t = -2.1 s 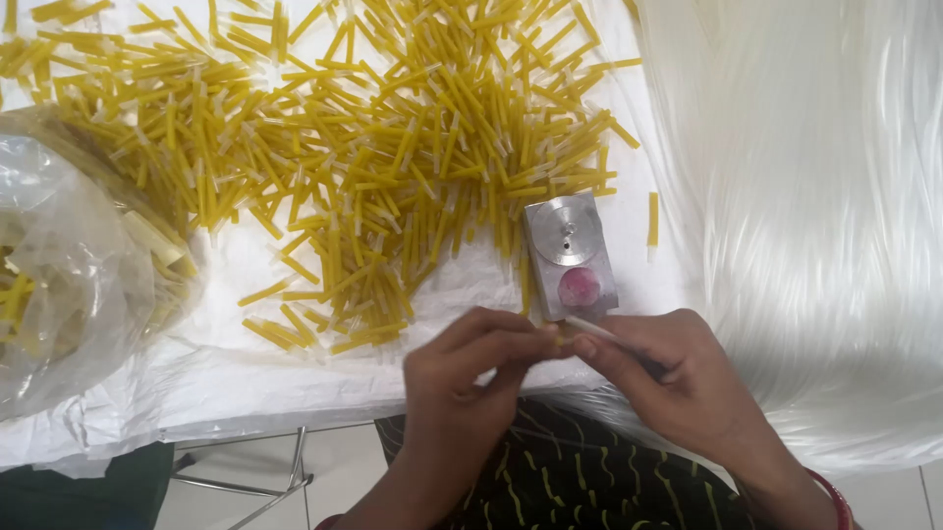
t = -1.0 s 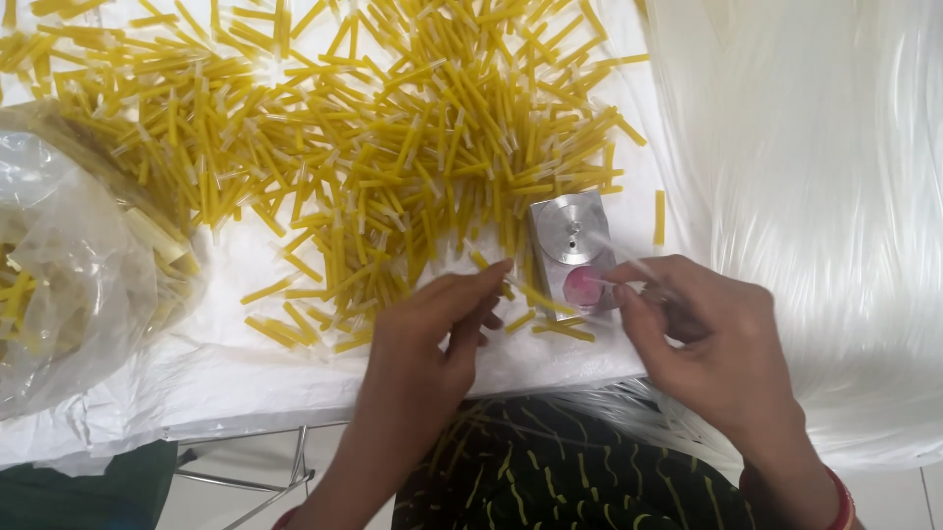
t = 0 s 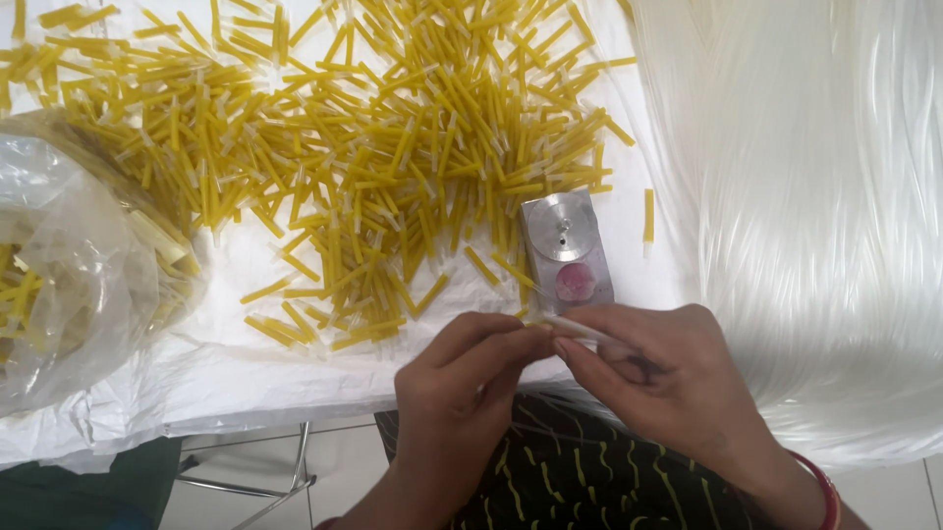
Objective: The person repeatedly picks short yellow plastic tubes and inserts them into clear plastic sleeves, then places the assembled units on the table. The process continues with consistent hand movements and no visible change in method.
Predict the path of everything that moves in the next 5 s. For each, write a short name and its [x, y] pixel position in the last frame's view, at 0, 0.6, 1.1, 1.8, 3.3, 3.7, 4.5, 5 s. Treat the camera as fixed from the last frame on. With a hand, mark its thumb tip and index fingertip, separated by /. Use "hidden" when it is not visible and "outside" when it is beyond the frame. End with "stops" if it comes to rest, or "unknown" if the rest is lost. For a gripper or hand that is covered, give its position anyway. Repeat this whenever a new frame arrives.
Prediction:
short yellow tube: [430, 294] [430, 294] [442, 301] [547, 344] hidden hidden hidden hidden
short yellow tube: [482, 266] [482, 266] [482, 266] [482, 266] [482, 266] [505, 296] [555, 360] [565, 349]
long clear tube: hidden [601, 340] [618, 300] [578, 344] [571, 373] hidden hidden hidden
long clear tube: hidden hidden hidden hidden hidden [605, 300] [580, 357] [581, 351]
left hand: [528, 349]/[542, 328] [520, 486]/[522, 432] [445, 315]/[439, 301] [549, 359]/[548, 336] [525, 389]/[540, 370] [420, 296]/[442, 261] [552, 370]/[546, 349] [545, 371]/[560, 353]
right hand: [568, 350]/[562, 318] [657, 322]/[621, 326] [637, 309]/[639, 299] [592, 350]/[592, 318] [592, 413]/[585, 305] [622, 312]/[618, 295] [596, 366]/[604, 325] [586, 369]/[579, 343]

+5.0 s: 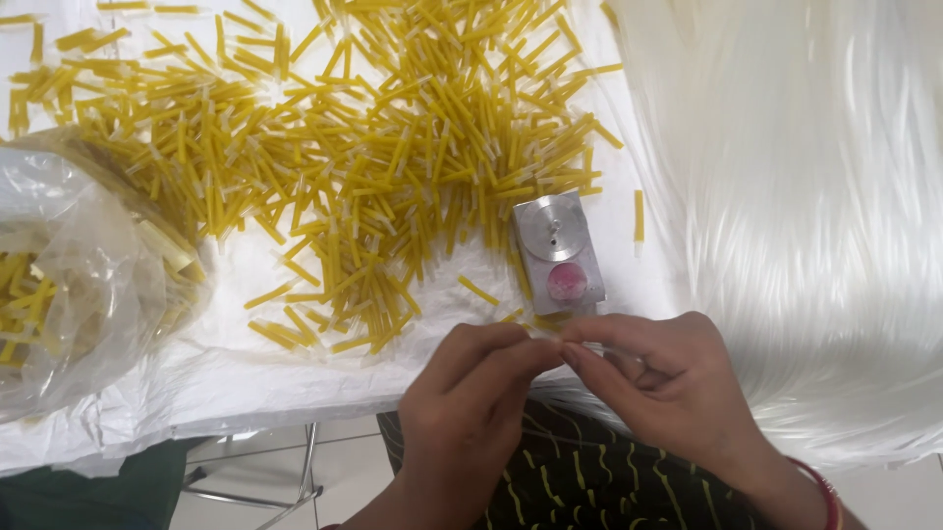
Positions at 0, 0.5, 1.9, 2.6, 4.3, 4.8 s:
long clear tube: [567, 342] [587, 372] hidden hidden hidden hidden
left hand: [532, 362]/[544, 344] [567, 384]/[575, 369] [573, 330]/[616, 252] [858, 58]/[838, 74] outside outside
right hand: [574, 359]/[566, 335] [596, 378]/[578, 370] [930, 473]/[931, 469] outside unknown

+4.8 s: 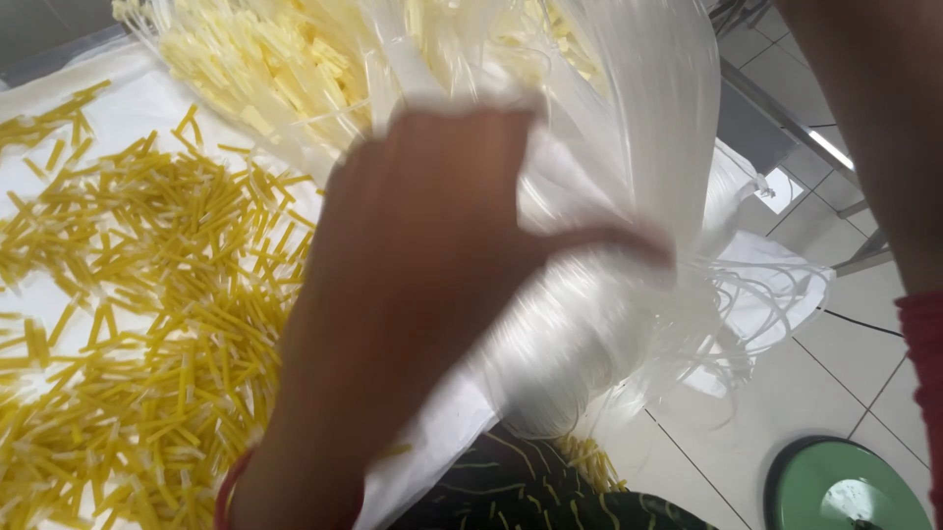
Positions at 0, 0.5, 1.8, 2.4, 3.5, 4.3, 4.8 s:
bundle of long clear tubes: hidden [541, 137] hidden [501, 418] [455, 464] outside outside
left hand: [662, 282]/[526, 153] [621, 129]/[629, 151] [727, 529]/[708, 421] [532, 458]/[496, 379] [422, 511]/[364, 432] outside outside

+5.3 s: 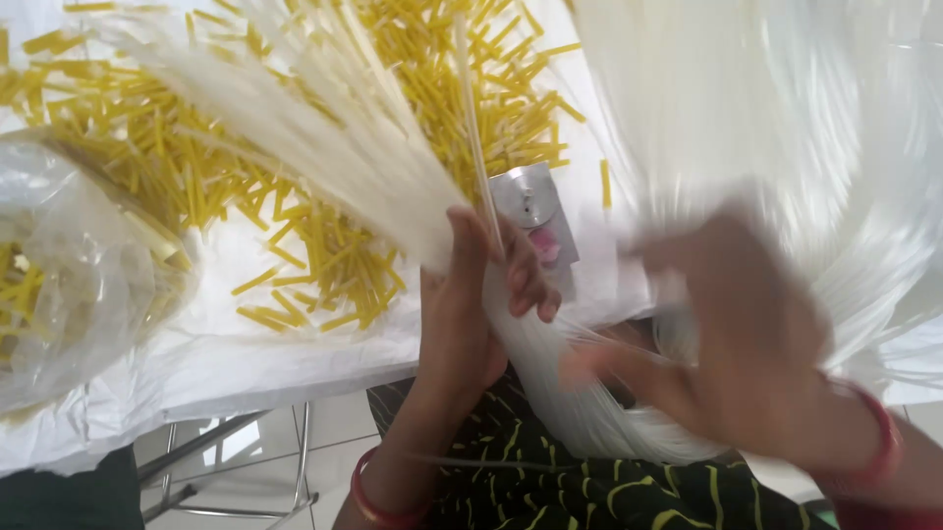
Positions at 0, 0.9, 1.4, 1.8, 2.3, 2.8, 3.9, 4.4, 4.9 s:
bundle of long clear tubes: [494, 294] [435, 273] [572, 297] [548, 279] [562, 301] [589, 305] [593, 322] [584, 306] [566, 295]
left hand: [457, 215]/[508, 252] [496, 299]/[508, 307] [423, 298]/[540, 192] [614, 324]/[602, 228] [635, 321]/[616, 317] [666, 355]/[638, 330] [654, 377]/[616, 344] [649, 357]/[623, 327] [624, 323]/[612, 274]
right hand: [554, 383]/[584, 285] [592, 277]/[583, 128] [569, 403]/[572, 370] [540, 389]/[551, 289] [753, 260]/[708, 170] [685, 170]/outside [726, 182]/[537, 77] [674, 78]/[633, 73] [621, 240]/[592, 230]

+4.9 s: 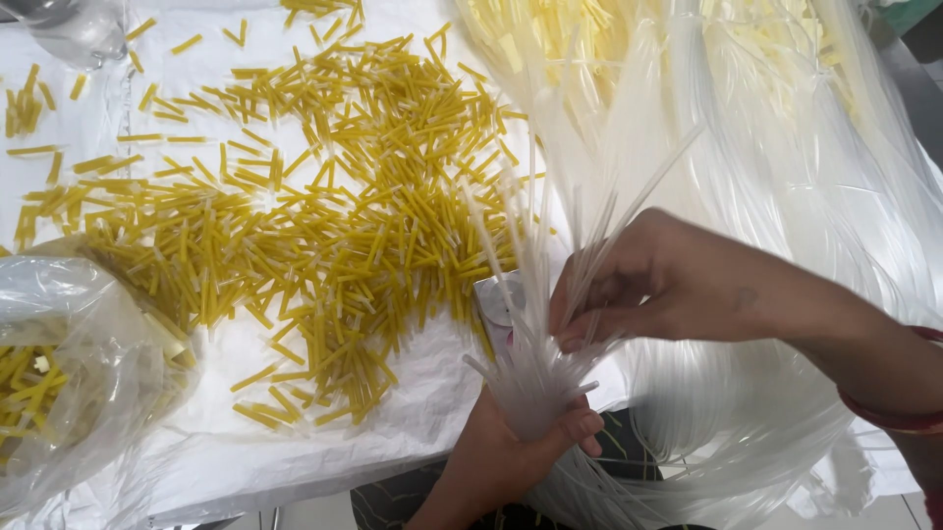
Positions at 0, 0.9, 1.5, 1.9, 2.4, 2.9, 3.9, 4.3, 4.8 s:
bundle of long clear tubes: [536, 390] [529, 390] [514, 413] [485, 391] [493, 383] [513, 378] [511, 366] [539, 380] [442, 349]
left hand: [590, 417]/[577, 368] [590, 431]/[569, 399] [578, 451]/[556, 402] [542, 392]/[543, 394] [541, 406]/[534, 394] [573, 410]/[563, 392] [568, 395]/[553, 378] [587, 419]/[580, 368] [462, 338]/[488, 360]
right hand: [580, 342]/[555, 333] [585, 297]/[564, 293] [541, 345]/[517, 342] outside/[623, 529] [564, 473]/[549, 453] [579, 233]/[566, 202] [609, 276]/[578, 247] [626, 317]/[602, 304] outside/[532, 464]

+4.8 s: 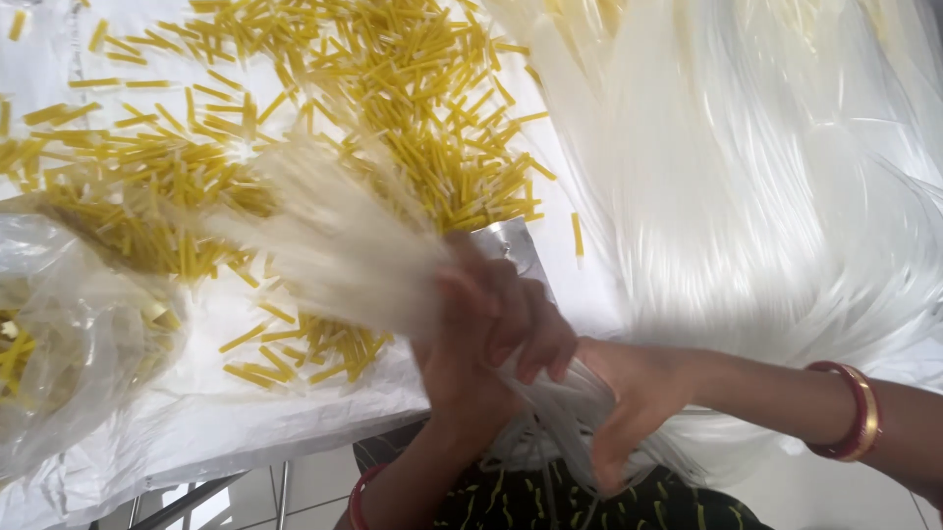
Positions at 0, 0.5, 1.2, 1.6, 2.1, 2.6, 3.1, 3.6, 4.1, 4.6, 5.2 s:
bundle of long clear tubes: [442, 302] [531, 339] [572, 361] [548, 344] [548, 345] [573, 365] [569, 366] [560, 361] [601, 353] [616, 348] [584, 364]
left hand: [464, 286]/[493, 309] [579, 348]/[574, 354] [644, 410]/[605, 376] [604, 360]/[568, 334] [626, 373]/[605, 347] [648, 412]/[612, 375] [640, 401]/[619, 364] [638, 397]/[610, 362] [632, 388]/[594, 312] [566, 354]/[561, 346] [637, 434]/[544, 284]
right hand: [629, 493]/[540, 415] [597, 488]/[591, 453] [564, 248]/[471, 179] [612, 379]/[512, 246] [606, 364]/[579, 268] [706, 363]/[577, 176] [621, 329]/[568, 227] [611, 406]/[606, 361] [574, 429]/[553, 388] [590, 395]/[566, 395] [588, 464]/[548, 412]

